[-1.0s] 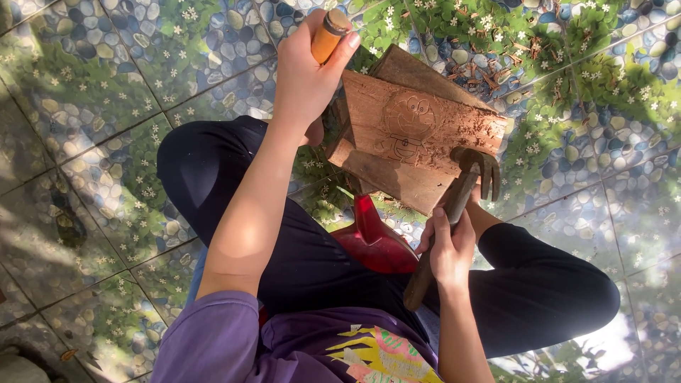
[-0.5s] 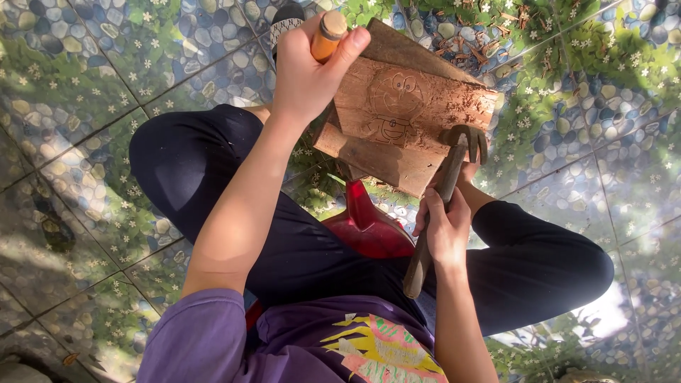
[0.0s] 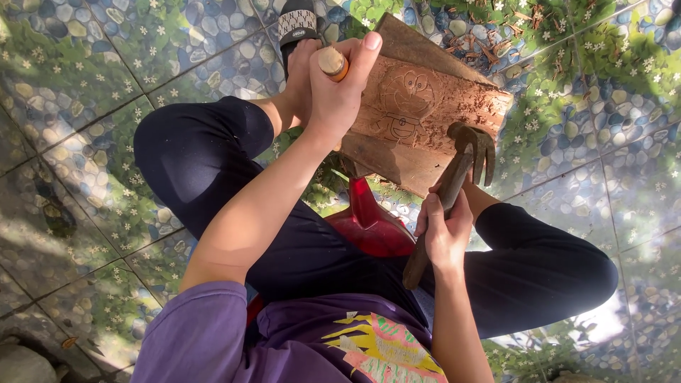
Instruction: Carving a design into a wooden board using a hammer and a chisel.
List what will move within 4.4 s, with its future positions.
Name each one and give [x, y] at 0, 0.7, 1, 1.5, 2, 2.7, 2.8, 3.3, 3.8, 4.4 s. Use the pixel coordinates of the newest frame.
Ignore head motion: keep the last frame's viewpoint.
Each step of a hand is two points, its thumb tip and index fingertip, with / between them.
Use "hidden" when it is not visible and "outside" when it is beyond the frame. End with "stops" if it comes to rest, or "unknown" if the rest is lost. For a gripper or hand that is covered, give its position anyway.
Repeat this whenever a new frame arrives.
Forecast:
chisel with orange wooden handle: [333, 72] [352, 76] [351, 73] [350, 74] [356, 68] [332, 38] [350, 38] [413, 87] [386, 113] [441, 103]
claw hammer: [447, 194] [445, 188] [452, 191] [449, 190] [445, 188] [449, 190] [449, 194] [541, 155] [547, 130] [506, 121]
left hand: [377, 40]/[346, 84] [397, 53]/[362, 91] [395, 54]/[366, 87] [392, 53]/[359, 86] [397, 50]/[366, 81] [368, 20]/[342, 49] [398, 15]/[354, 59] [450, 117]/[457, 89] [415, 166]/[430, 84] [500, 137]/[476, 105]
right hand: [431, 193]/[430, 196] [430, 185]/[428, 192] [433, 189]/[434, 195] [431, 188]/[433, 197] [429, 181]/[432, 195] [436, 180]/[423, 199] [435, 181]/[425, 201] [521, 141]/[508, 155] [527, 120]/[507, 141] [491, 120]/[477, 126]

